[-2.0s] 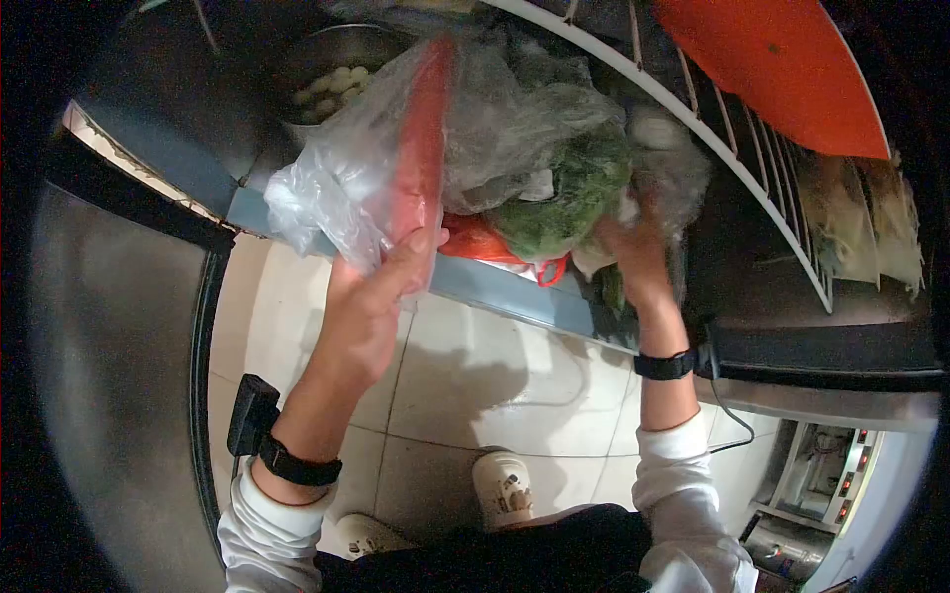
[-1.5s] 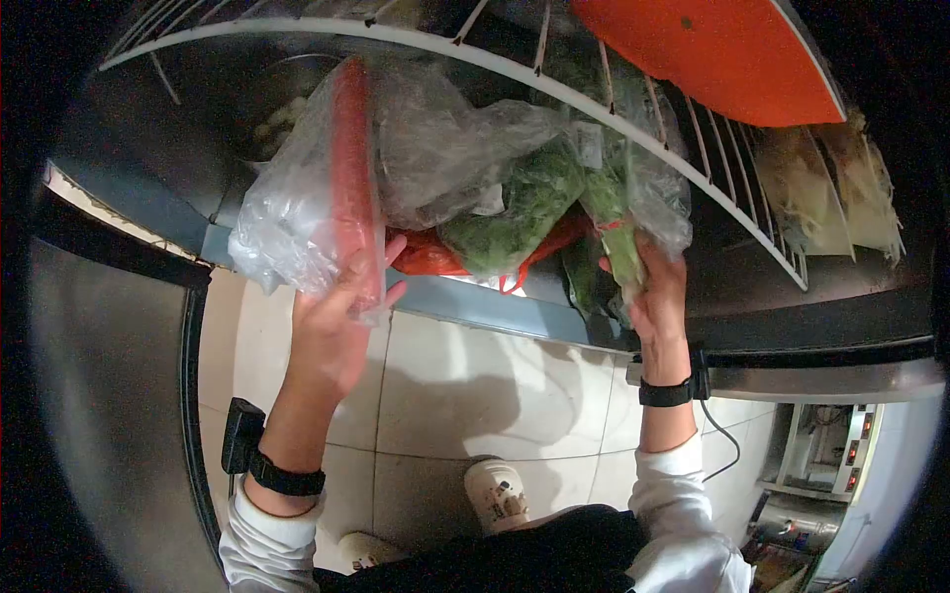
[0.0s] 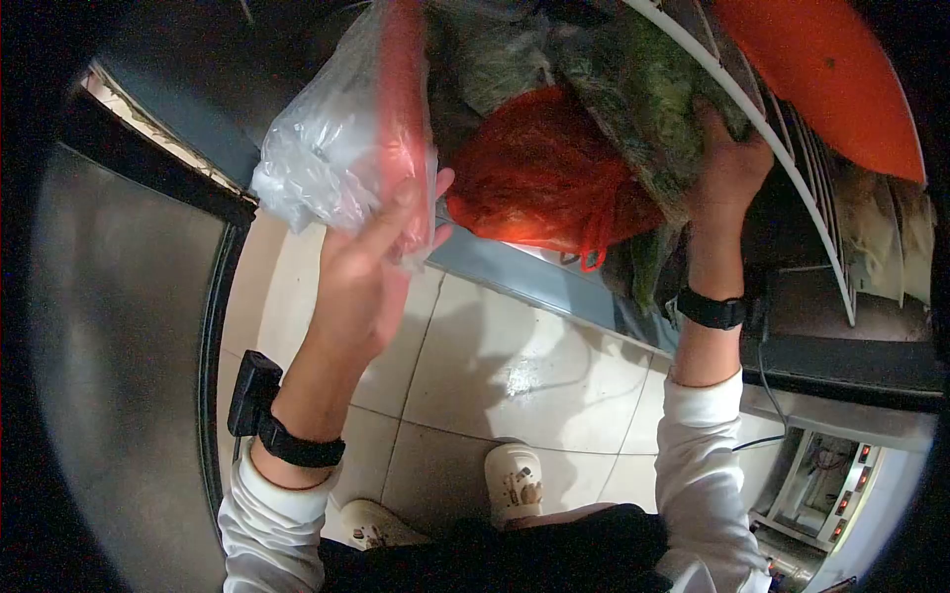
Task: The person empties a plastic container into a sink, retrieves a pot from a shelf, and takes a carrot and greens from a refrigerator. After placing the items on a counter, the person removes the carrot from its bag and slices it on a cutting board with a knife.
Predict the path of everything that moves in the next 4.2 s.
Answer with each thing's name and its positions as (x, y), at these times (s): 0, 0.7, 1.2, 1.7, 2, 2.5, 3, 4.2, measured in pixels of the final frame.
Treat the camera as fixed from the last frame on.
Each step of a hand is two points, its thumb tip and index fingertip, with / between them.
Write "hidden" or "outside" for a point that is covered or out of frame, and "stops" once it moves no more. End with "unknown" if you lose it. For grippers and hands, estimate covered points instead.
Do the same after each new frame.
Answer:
carrot: (404, 119) (475, 130) (462, 125) (457, 123) (531, 154) (503, 117) (448, 90) (474, 97)
clear plastic carrot bag: (344, 141) (438, 139) (442, 136) (434, 139) (489, 155) (450, 137) (394, 114) (416, 120)
red-printed bag of long green stalks: hidden (728, 244) (728, 244) (704, 261) (718, 241) (600, 155) (585, 132) (581, 132)
clear bag of dark leafy greens: (653, 104) (605, 149) (605, 149) (605, 149) (605, 149) hidden hidden hidden
clear bag of pale green stalks: (684, 161) (664, 165) (653, 146) (653, 146) (653, 146) hidden hidden hidden
left hand: (402, 184)/(401, 142) (478, 204)/(471, 177) (469, 192)/(457, 168) (460, 188)/(450, 171) (514, 221)/(514, 203) (533, 208)/(521, 161) (486, 169)/(465, 140) (509, 181)/(494, 133)
right hand: (703, 102)/(724, 88) (635, 148)/(649, 126) (581, 181)/(642, 135) (726, 275)/(729, 255) (735, 284)/(716, 248) (630, 208)/(582, 179) (558, 191)/(563, 155) (570, 182)/(576, 150)

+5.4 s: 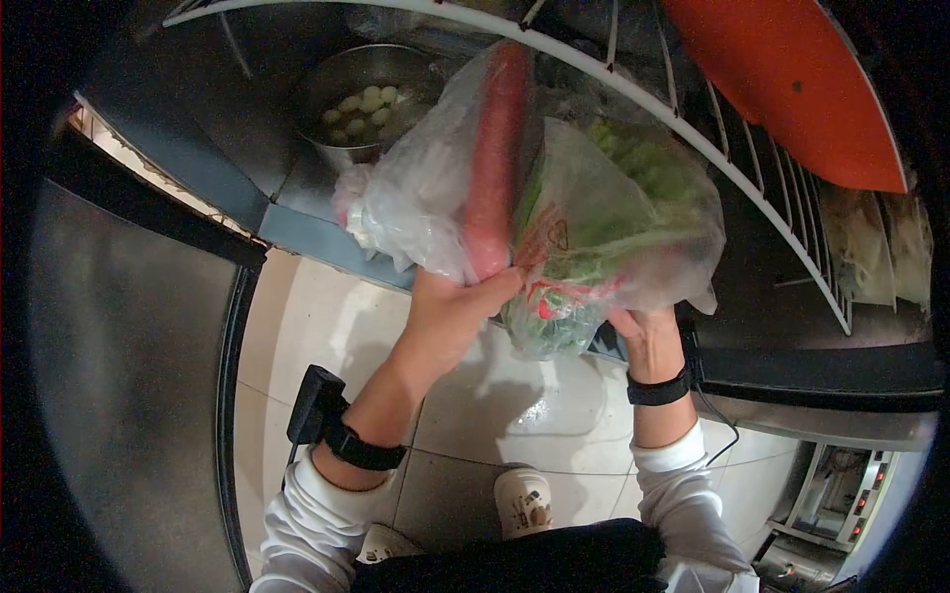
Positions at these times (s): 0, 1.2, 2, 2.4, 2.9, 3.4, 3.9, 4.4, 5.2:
carrot: (496, 160) (462, 260) hidden hidden hidden hidden hidden hidden hidden
clear plastic carrot bag: (442, 178) (475, 242) hidden hidden hidden hidden hidden hidden hidden
steel refrigerator door: (134, 378) (134, 378) (102, 492) (170, 583) outside (621, 386) stops
left hand: (520, 272)/(496, 208) (419, 345)/(367, 280) unknown
right hand: (626, 236)/(603, 212) (503, 194)/(479, 177) unknown

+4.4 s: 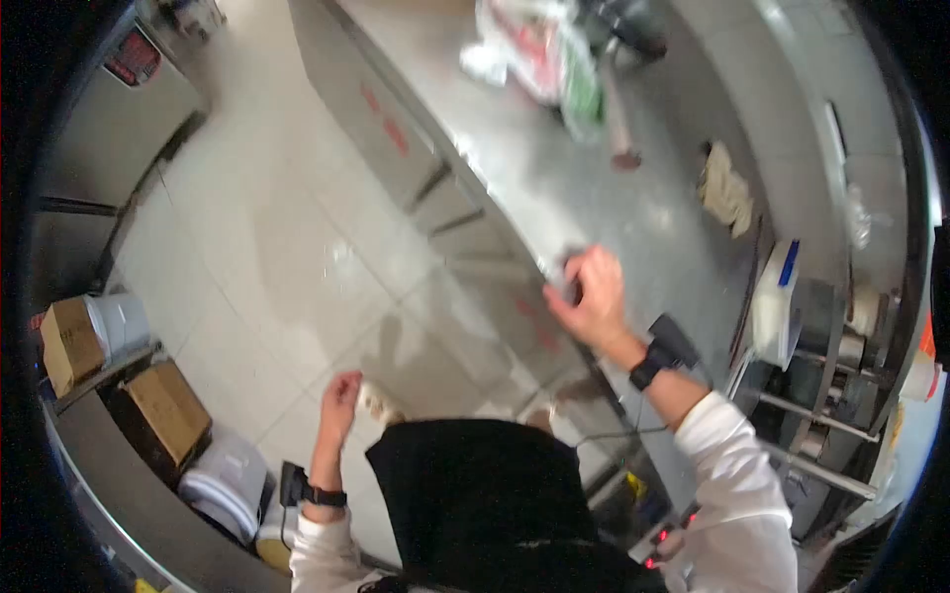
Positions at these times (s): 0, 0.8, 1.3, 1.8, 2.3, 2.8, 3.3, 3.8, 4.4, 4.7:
left hand: (355, 379)/(358, 373) (378, 428)/(382, 416) (260, 476)/(263, 461) (177, 472)/(181, 459) (185, 463)/(189, 448) (177, 481)/(179, 464) (169, 452)/(172, 434) (160, 472)/(162, 453) (128, 360)/(144, 334) (176, 373)/(190, 361)
right hand: (553, 288)/(573, 275) (550, 284)/(570, 270) (547, 258)/(567, 264) (560, 247)/(572, 254) (562, 252)/(572, 255) stops

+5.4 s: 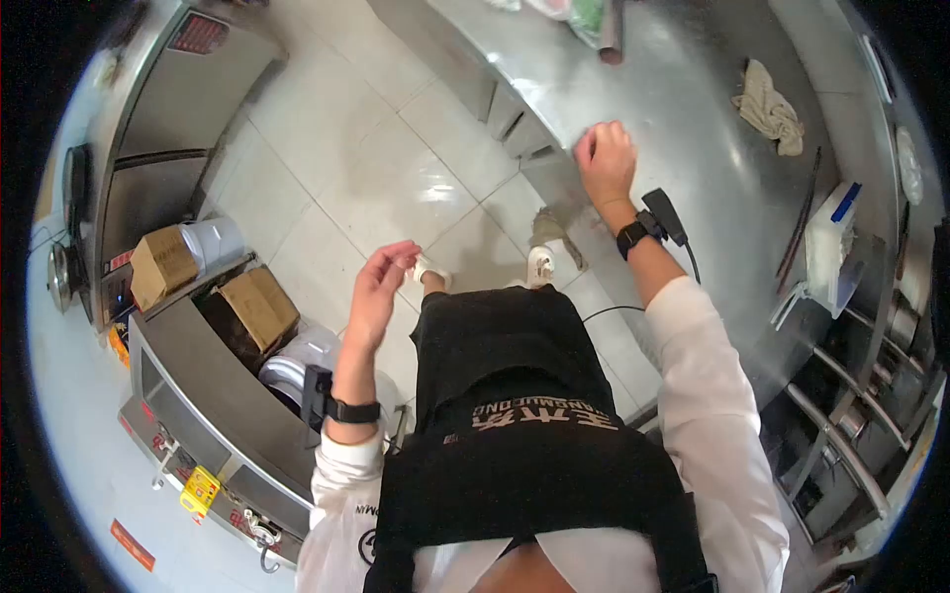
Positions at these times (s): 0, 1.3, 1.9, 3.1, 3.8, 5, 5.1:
red-printed bag of long green stalks: (582, 18) (582, 18) (582, 18) hidden outside outside outside
beige dish cloth: (769, 110) (769, 110) (772, 128) (773, 142) stops
left hand: (406, 258)/(414, 245) (428, 282)/(435, 273) (552, 123)/(554, 111) unknown
right hand: (587, 139)/(593, 138) (688, 286)/(703, 239) (750, 159)/(761, 146) unknown

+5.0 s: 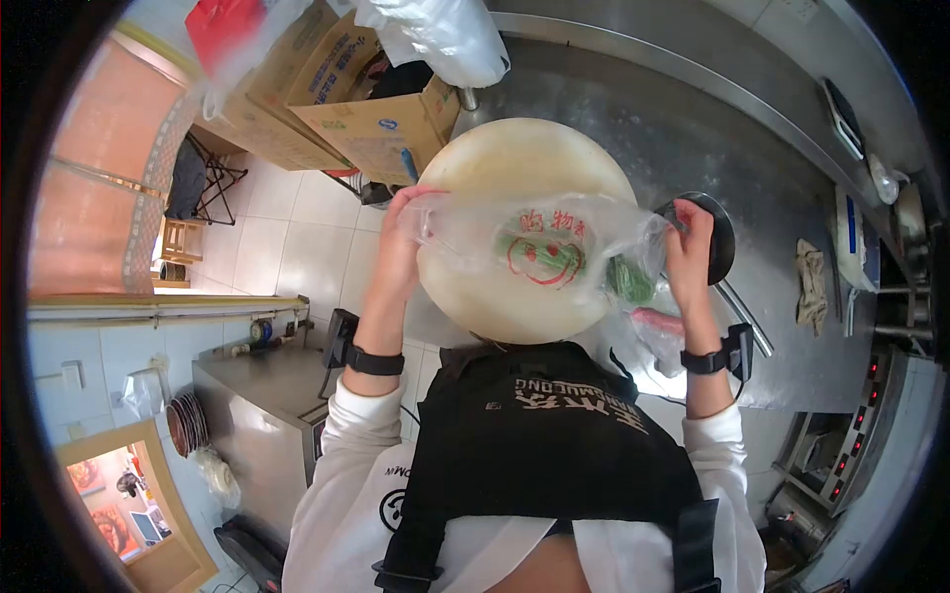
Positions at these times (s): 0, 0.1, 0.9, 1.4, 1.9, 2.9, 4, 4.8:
carrot: (658, 320) (658, 320) (658, 320) (658, 320) (663, 330) (547, 254) (552, 275) hidden
clear plastic carrot bag: (653, 338) (653, 338) (653, 338) (653, 338) (649, 345) (570, 263) (556, 249) (627, 237)
red-printed bag of long green stalks: (546, 252) (536, 253) (758, 245) (818, 269) (771, 267) stops
left hand: (425, 208)/(433, 190) (432, 201)/(441, 180) (421, 214)/(441, 211) (429, 220)/(441, 223) (439, 243)/(448, 241) (567, 261)/(559, 241) (551, 265)/(545, 253) (605, 228)/(594, 200)
right hand: (669, 231)/(679, 207) (619, 257)/(630, 223) (759, 304)/(746, 295) (825, 305)/(836, 301) (679, 347)/(691, 327) (612, 278)/(617, 262) (739, 253)/(749, 222) (623, 274)/(626, 272)

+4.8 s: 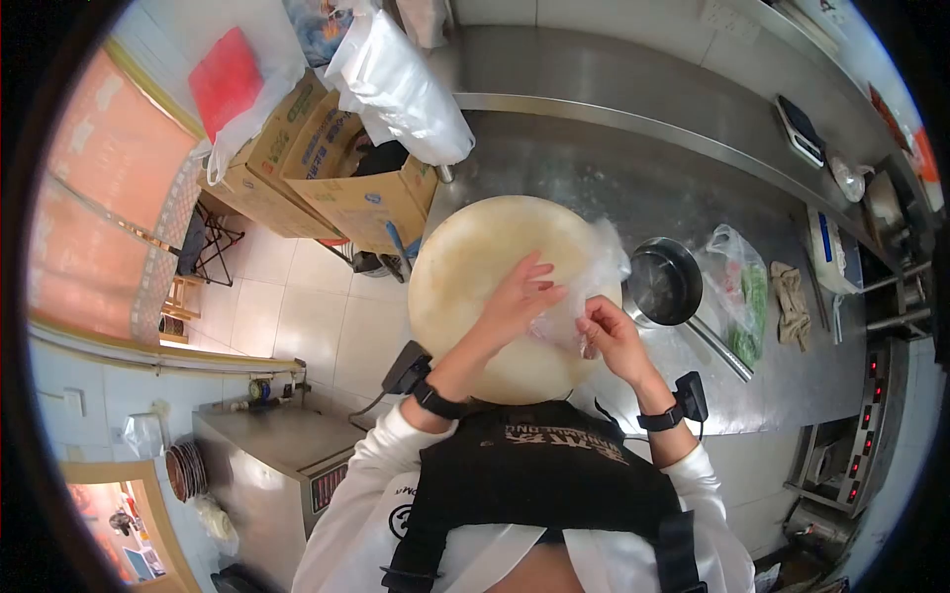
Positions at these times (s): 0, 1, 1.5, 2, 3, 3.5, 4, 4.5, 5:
carrot: hidden hidden hidden hidden (566, 332) (547, 330) (596, 352) (722, 405) (790, 424)
clear plastic carrot bag: (583, 289) (582, 286) (577, 299) (596, 351) (591, 359) (591, 360) (648, 393) (600, 363) (652, 402)
left hand: (556, 284)/(548, 260) (583, 276)/(573, 232) (567, 292)/(570, 270) (584, 347)/(586, 319) (512, 301)/(507, 274) (539, 294)/(541, 284) (592, 331)/(596, 334) (542, 273)/(551, 277) (649, 412)/(682, 389)
right hand: (579, 323)/(581, 320) (606, 323)/(619, 325) (607, 339)/(611, 314) (623, 389)/(622, 382) (572, 350)/(560, 316) (567, 372)/(567, 342) (609, 378)/(614, 362) (709, 415)/(709, 397) (804, 445)/(812, 425)

